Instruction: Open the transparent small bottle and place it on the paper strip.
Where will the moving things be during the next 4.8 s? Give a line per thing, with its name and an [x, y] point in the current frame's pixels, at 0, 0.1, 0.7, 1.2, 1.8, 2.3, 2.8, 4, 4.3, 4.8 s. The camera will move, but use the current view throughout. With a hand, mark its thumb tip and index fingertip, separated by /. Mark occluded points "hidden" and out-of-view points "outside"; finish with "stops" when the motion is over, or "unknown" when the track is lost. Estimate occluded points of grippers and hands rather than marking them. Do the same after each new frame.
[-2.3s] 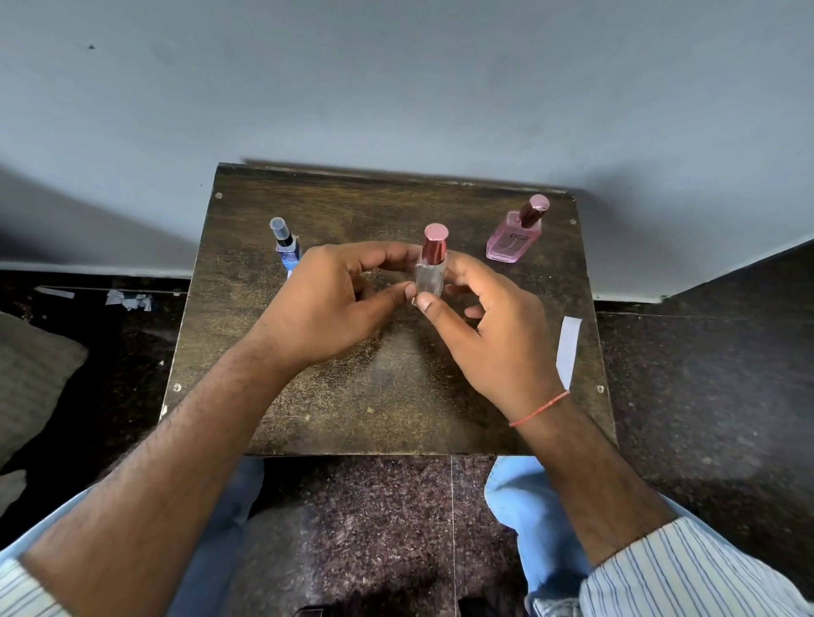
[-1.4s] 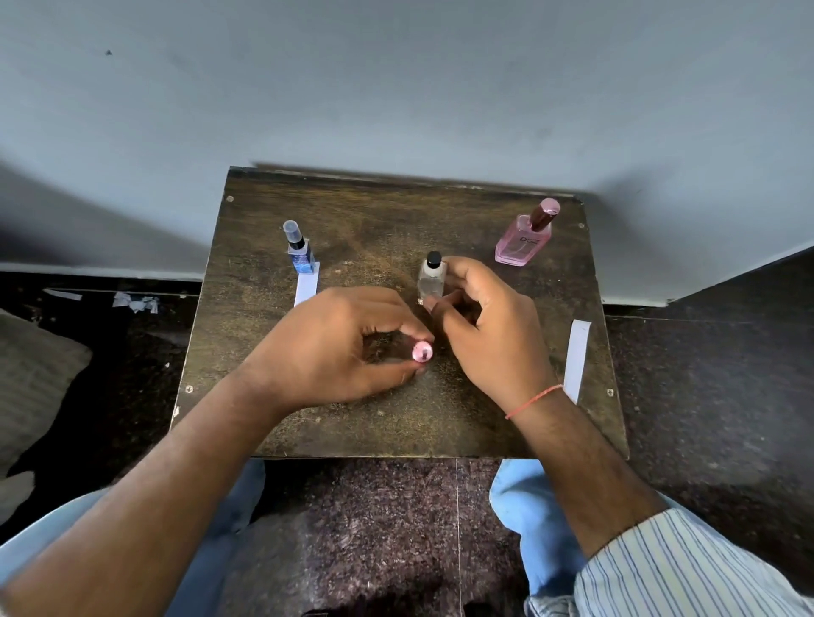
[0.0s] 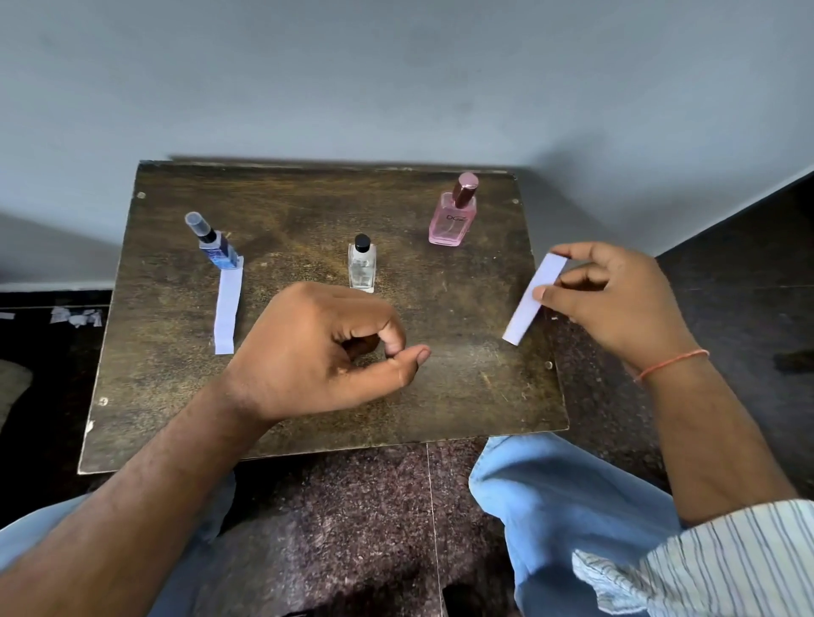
white paper strip: [534, 299] [505, 284] [360, 309] [343, 313] [371, 310] [365, 322] [359, 334] [323, 330] [327, 324] [334, 314]
white paper strip: hidden hidden hidden hidden [366, 319] [380, 332] [332, 326] [343, 341] stops
left hand: [425, 345]/[391, 361] [419, 330]/[390, 351] [376, 324]/[376, 335] [357, 334]/[353, 334] [362, 327]/[358, 342] [367, 322]/[372, 334] [352, 289]/[361, 312] [366, 299]/[368, 315] stops
right hand: [535, 293]/[547, 255] [512, 281]/[525, 238] [391, 298]/[388, 252] [374, 308]/[371, 265] [394, 307]/[383, 267] [387, 306]/[383, 301] [378, 322]/[379, 320] [391, 285]/[382, 293] stops

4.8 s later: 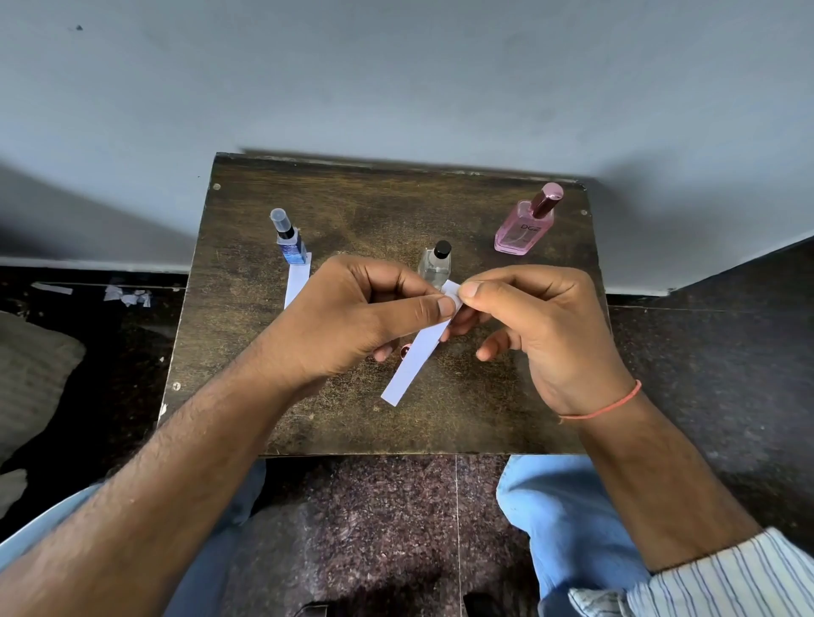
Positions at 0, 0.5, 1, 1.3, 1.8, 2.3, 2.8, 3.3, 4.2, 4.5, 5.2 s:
clear glass perfume bottle: [435, 267] [435, 267] [435, 267] [435, 267] [435, 267] [435, 267] [434, 270] [458, 273] [482, 279] [483, 282] [476, 298]
white paper strip: [462, 329] [476, 319] [556, 347] [583, 374] [599, 359] [577, 332] stops
white paper strip: [422, 345] [395, 367] [419, 357] [432, 356] [433, 348] [413, 332] [384, 310] [378, 316] [414, 301] [422, 309] [412, 316]
left hand: [444, 309]/[442, 321] [430, 329]/[430, 335] [449, 318]/[443, 330] [443, 320]/[445, 326] [441, 318]/[450, 314] [430, 295]/[427, 306] [385, 271]/[389, 288] [379, 285]/[388, 275] [414, 282]/[408, 236] [423, 306]/[424, 259] [415, 295]/[414, 283]
right hand: [469, 292]/[458, 302] [511, 270]/[505, 277] [565, 293]/[559, 307] [576, 323]/[576, 330] [585, 313]/[585, 311] [585, 281]/[573, 276] [427, 296]/[438, 247] [470, 265]/[422, 249] [434, 270]/[430, 285] [430, 282]/[431, 285] [468, 236]/[431, 267]

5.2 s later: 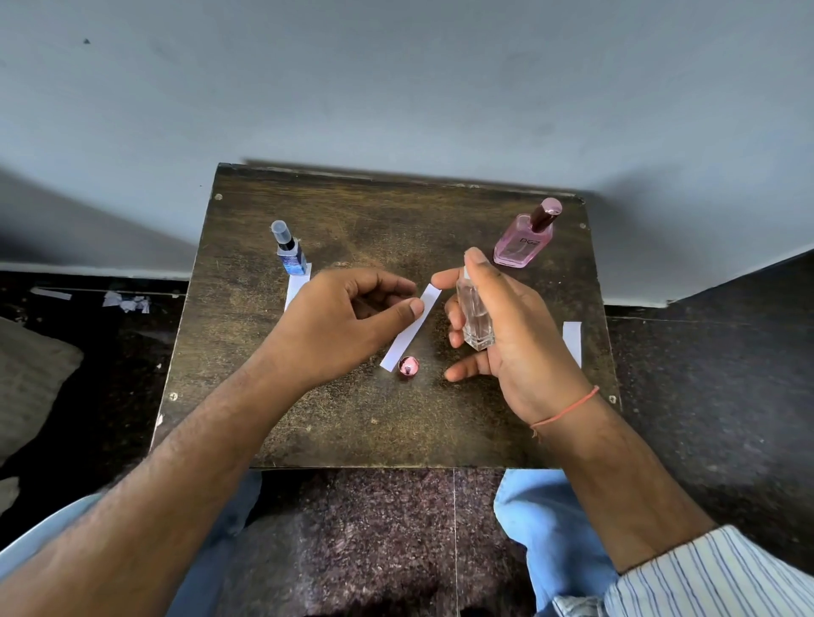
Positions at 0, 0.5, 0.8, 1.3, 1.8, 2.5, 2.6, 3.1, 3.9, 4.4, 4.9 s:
clear glass perfume bottle: [474, 312] [480, 308] [503, 299] [498, 296] [504, 296] [511, 293] [512, 292] [513, 294] [517, 297] [500, 298] [484, 298]
left hand: [414, 307]/[413, 295] [419, 312]/[420, 310] [429, 306]/[423, 304] [422, 314]/[424, 301] [423, 317]/[425, 304] [425, 319]/[425, 305] [425, 319]/[425, 305] [424, 317]/[424, 306] [421, 322]/[426, 295] [419, 301]/[424, 279] [419, 309]/[422, 277]
right hand: [468, 249]/[430, 280] [487, 238]/[434, 280] [465, 261]/[454, 276] [467, 267]/[466, 246] [473, 266]/[470, 247] [482, 265]/[473, 251] [485, 265]/[474, 250] [485, 262]/[472, 249] [493, 272]/[481, 247] [448, 279]/[452, 296] [436, 286]/[434, 292]

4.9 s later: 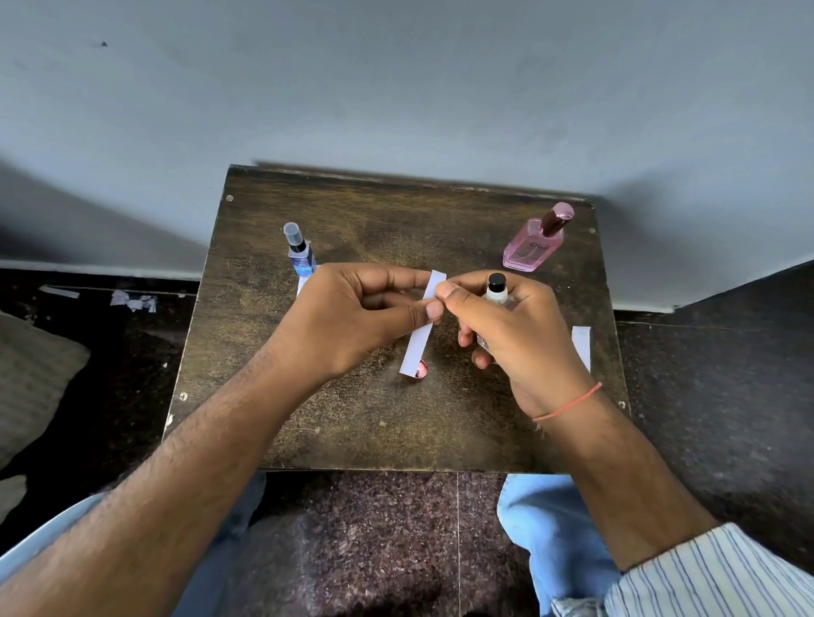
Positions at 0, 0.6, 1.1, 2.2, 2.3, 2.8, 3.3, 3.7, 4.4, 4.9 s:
clear glass perfume bottle: [495, 303] [474, 296] [461, 292] [475, 297] [478, 293] [489, 303] [472, 297] [455, 274] [428, 273] [428, 274]
shiny pink bottle cap: [418, 370] [418, 370] [418, 370] [419, 278] [413, 263] [445, 278] [438, 266] [464, 236] [436, 250] [437, 251]
left hand: [430, 313]/[433, 281] [397, 341]/[419, 331] [424, 396]/[432, 330] [413, 292]/[414, 273] [403, 273]/[409, 259] [430, 283]/[436, 267] [425, 281]/[433, 249] [406, 299]/[417, 289] [431, 371]/[453, 328] [421, 375]/[447, 330]
right hand: [446, 289]/[444, 295] [434, 290]/[442, 295] [426, 283]/[439, 279] [437, 304]/[459, 275] [447, 304]/[464, 277] [469, 309]/[471, 275] [459, 296]/[465, 260] [453, 276]/[463, 242] [434, 282]/[436, 251] [435, 281]/[435, 250]

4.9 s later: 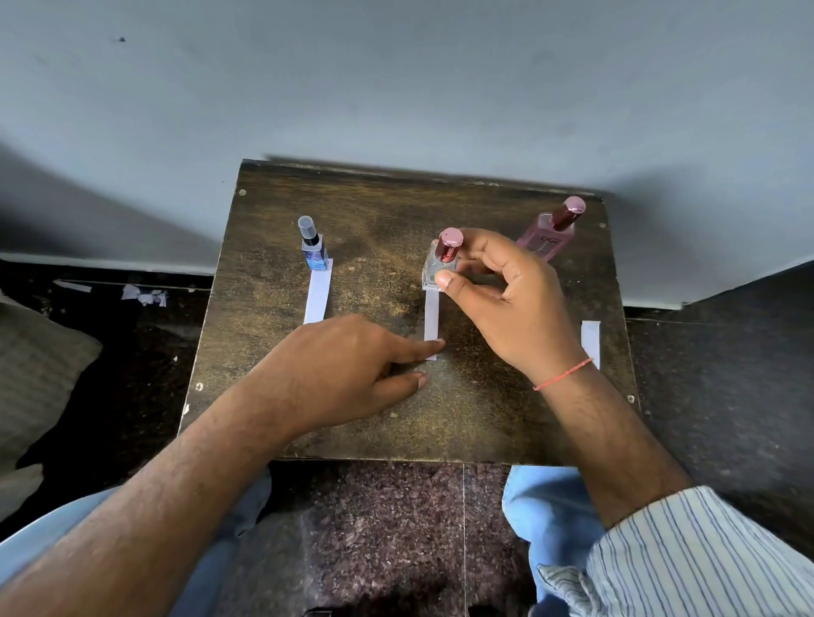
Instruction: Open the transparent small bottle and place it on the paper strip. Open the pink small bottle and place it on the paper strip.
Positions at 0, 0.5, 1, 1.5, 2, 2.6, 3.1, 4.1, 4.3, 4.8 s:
white paper strip: [591, 347] [591, 347] [591, 347] [596, 370] [640, 338] [540, 340] [510, 345] [509, 358] [508, 359] [502, 364]
white paper strip: [431, 318] [456, 319] stops
white paper strip: hidden hidden hidden hidden hidden hidden [481, 346] [479, 360] [487, 369] [455, 348]
left hand: [432, 367]/[457, 323] [433, 356]/[431, 348] [448, 336]/[399, 359] [488, 327]/[456, 354] [502, 324]/[473, 353] [498, 368]/[501, 347] [475, 356]/[473, 358] [476, 336]/[485, 316] [472, 334]/[484, 310] [466, 321]/[480, 301]
right hand: [445, 274]/[446, 244] [447, 294]/[459, 235] [519, 273]/[516, 273] [587, 341]/[623, 294] [618, 334]/[628, 319] [526, 341]/[529, 321] [498, 337]/[496, 315] [502, 349]/[482, 301] [500, 355]/[479, 303] [497, 362]/[474, 313]

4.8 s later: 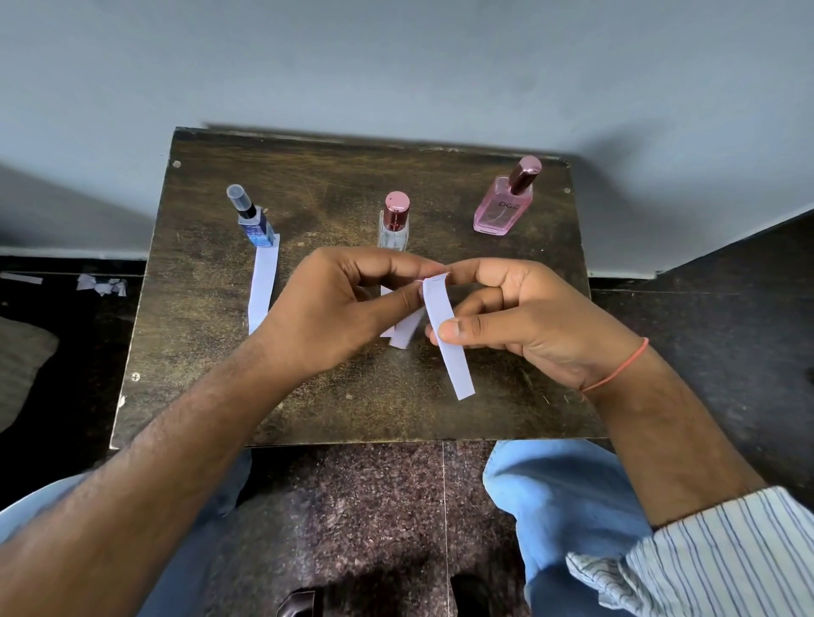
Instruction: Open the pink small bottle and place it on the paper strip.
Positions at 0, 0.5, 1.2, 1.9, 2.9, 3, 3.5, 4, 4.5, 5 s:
white paper strip: [446, 336] [429, 336] [449, 334] [479, 349] [552, 322] [561, 323] [574, 324] [580, 343] [580, 343] hidden
white paper strip: [410, 323] hidden hidden hidden [447, 326] [447, 328] [438, 343] [427, 359] stops
pink perfume bottle: [504, 202] [504, 202] [504, 202] [504, 202] [504, 202] [504, 202] [504, 202] [504, 202] [483, 233] [458, 267]
left hand: [419, 294]/[434, 271] [427, 293]/[445, 279] [420, 286]/[442, 267] [435, 287]/[453, 269] [439, 296]/[452, 270] [440, 300]/[456, 277] [442, 319]/[453, 278] [441, 339]/[453, 283] [451, 279]/[449, 250] [454, 265]/[454, 225]
right hand: [450, 335]/[429, 285] [446, 302]/[440, 311] [454, 294]/[449, 299] [469, 302]/[499, 314] [542, 289]/[548, 298] [548, 293]/[556, 302] [549, 298]/[585, 277] [506, 228]/[534, 170] [480, 245]/[487, 209] [452, 275]/[451, 238]

